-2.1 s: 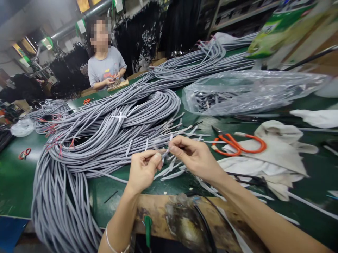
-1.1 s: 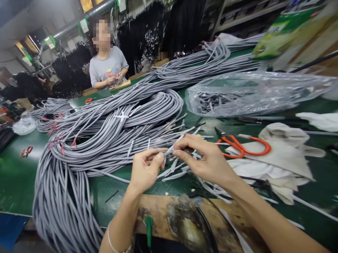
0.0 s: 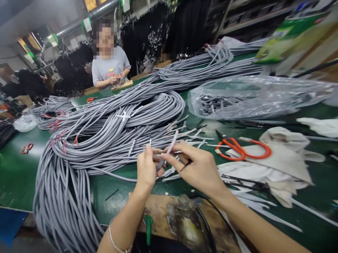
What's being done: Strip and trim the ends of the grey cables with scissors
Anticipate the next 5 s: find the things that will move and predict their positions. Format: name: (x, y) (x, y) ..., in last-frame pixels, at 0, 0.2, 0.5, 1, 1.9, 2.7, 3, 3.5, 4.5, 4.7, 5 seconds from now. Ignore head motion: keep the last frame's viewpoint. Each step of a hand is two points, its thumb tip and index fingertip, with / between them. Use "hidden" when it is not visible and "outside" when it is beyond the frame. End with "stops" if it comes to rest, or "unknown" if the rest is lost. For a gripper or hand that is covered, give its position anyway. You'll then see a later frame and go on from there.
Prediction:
grey cable: (162, 162) (160, 162) (157, 158) (158, 160) (162, 154) (174, 155) (170, 158) (180, 147) (194, 159) (183, 150) (186, 153)
thin dark metal pick: (184, 167) (186, 160) (184, 159) (182, 156) (190, 155) (222, 150) (221, 146) hidden hidden (222, 159) (241, 164)
left hand: (149, 139)/(164, 154) (145, 137)/(163, 149) (140, 137)/(160, 148) (136, 134)/(151, 144) (178, 160)/(168, 148) (170, 156)/(164, 168) (167, 165)/(155, 175) (188, 143)/(182, 139) (195, 160)/(203, 161) (184, 149)/(187, 152) (191, 152)/(194, 155)
right hand: (161, 152)/(164, 156) (165, 150)/(165, 161) (162, 151)/(164, 161) (160, 149)/(165, 160) (169, 150)/(171, 158) (186, 141)/(177, 149) (196, 134)/(186, 145) (200, 133)/(180, 145) (197, 146)/(218, 167) (193, 152)/(197, 166) (196, 151)/(188, 153)

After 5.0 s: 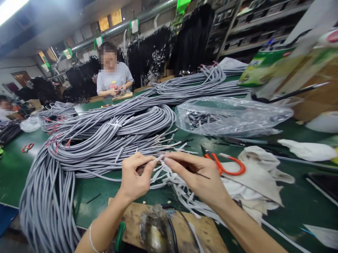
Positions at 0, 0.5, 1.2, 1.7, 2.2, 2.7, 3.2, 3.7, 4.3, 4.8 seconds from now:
grey cable: (156, 161) (158, 164) (152, 158) (155, 161) (156, 161) (161, 166) (164, 170) (165, 180) (150, 159) (160, 169)
thin dark metal pick: (196, 174) (176, 186) (187, 174) (186, 178) (186, 176) (192, 168) (194, 158) (196, 158) (172, 166) (179, 158)
left hand: (158, 160)/(164, 164) (156, 162)/(160, 163) (150, 159)/(154, 158) (152, 160)/(157, 161) (153, 160)/(157, 161) (161, 166)/(165, 169) (166, 171)/(173, 170) (167, 180)/(169, 181) (152, 162)/(154, 151) (157, 169)/(166, 172)
right hand: (162, 159)/(159, 162) (172, 163)/(160, 164) (167, 161)/(166, 176) (166, 166)/(176, 187) (166, 164)/(174, 185) (167, 161)/(170, 168) (169, 157)/(172, 165) (169, 158)/(178, 167) (154, 162)/(151, 163) (162, 154)/(167, 163)

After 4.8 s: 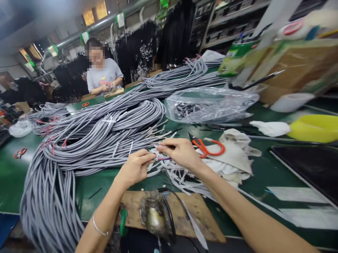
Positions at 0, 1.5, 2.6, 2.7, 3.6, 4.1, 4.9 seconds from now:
orange-handled scissors: (206, 147) (166, 166) (166, 150) (167, 149) (160, 162) (160, 162) (195, 143)
grey cable: (154, 159) (140, 161) (140, 151) (142, 151) (132, 150) (138, 156) (132, 147)
left hand: (151, 159)/(160, 160) (146, 157)/(148, 168) (143, 145)/(148, 148) (143, 145)/(146, 151) (135, 146)/(138, 155) (136, 155)/(146, 159) (138, 149)/(137, 141)
right hand: (155, 145)/(159, 153) (147, 161)/(167, 165) (148, 150)/(160, 152) (149, 150)/(161, 152) (145, 155)/(159, 159) (148, 155)/(155, 159) (191, 141)/(198, 147)

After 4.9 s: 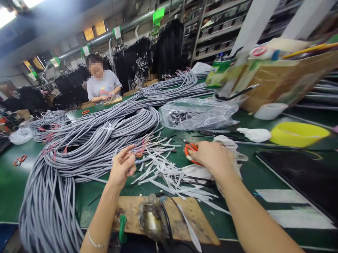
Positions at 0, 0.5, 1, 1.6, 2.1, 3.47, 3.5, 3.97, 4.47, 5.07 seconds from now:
orange-handled scissors: (191, 150) (204, 157) stops
grey cable: (132, 153) outside hidden hidden hidden hidden hidden hidden hidden hidden
grey cable: hidden hidden hidden hidden (54, 161) (140, 158) (140, 158) (142, 161) (143, 161) (146, 163)
thin dark metal pick: hidden hidden hidden hidden (161, 162) (164, 164) (164, 165) (162, 167) (163, 166) (161, 172)
pile of white wrapping strips: (172, 176) (172, 176) (172, 176) (171, 184) (180, 180) (177, 174) stops
left hand: (137, 155)/(137, 148) outside (111, 172)/(112, 167) (94, 173)/(94, 172) (64, 157)/(62, 151) (141, 160)/(145, 154) (140, 160)/(144, 153) (143, 161)/(147, 156) (144, 162)/(147, 157) (144, 163)/(149, 159)
right hand: (188, 148)/(194, 154) (167, 152)/(166, 155) (181, 142)/(175, 144) (144, 170)/(143, 169) (156, 165)/(155, 162) (149, 156)/(151, 164) (149, 156)/(152, 166) (149, 159)/(152, 169) (150, 159)/(153, 169) (149, 161)/(150, 169)

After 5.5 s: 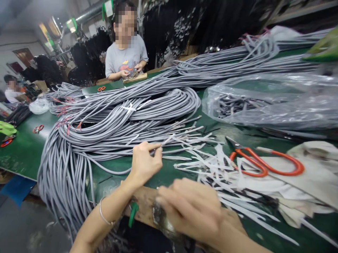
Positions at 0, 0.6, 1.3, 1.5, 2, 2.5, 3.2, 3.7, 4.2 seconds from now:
grey cable: (158, 147) (166, 152) (161, 147) (166, 149) (168, 152) (169, 155) (169, 150) (173, 156) (159, 146)
thin dark metal pick: (199, 168) (199, 165) (198, 165) (197, 165) (196, 165) (202, 178) (197, 166) (200, 169) hidden
left hand: (163, 152)/(168, 148) (169, 151)/(173, 151) (164, 149)/(165, 149) (168, 150)/(169, 150) (168, 152)/(173, 152) (169, 156)/(174, 157) (168, 150)/(173, 154) (169, 156)/(176, 156) (156, 148)/(161, 150)
right hand: (172, 174)/(170, 182) (182, 152)/(183, 164) (200, 172)/(186, 172) (188, 151)/(186, 155) (188, 153)/(186, 160) (182, 164)/(181, 174) (182, 153)/(177, 158) (182, 156)/(180, 165) unknown

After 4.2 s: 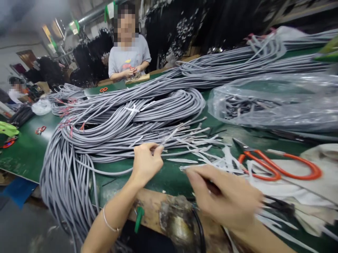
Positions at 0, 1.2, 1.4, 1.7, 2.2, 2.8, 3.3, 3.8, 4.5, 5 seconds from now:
grey cable: (161, 146) (168, 150) (168, 151) (171, 153) (166, 148) (171, 152) (172, 154) (164, 151) (165, 145) (162, 147)
thin dark metal pick: hidden (199, 164) (200, 164) (201, 164) hidden hidden (205, 170) (193, 175) hidden hidden
left hand: (157, 148)/(162, 151) (167, 150)/(173, 158) (167, 150)/(175, 158) (171, 153)/(176, 158) (163, 151)/(169, 156) (169, 152)/(176, 155) (167, 153)/(176, 155) (160, 149)/(167, 154) (172, 144)/(169, 153) (164, 148)/(167, 146)

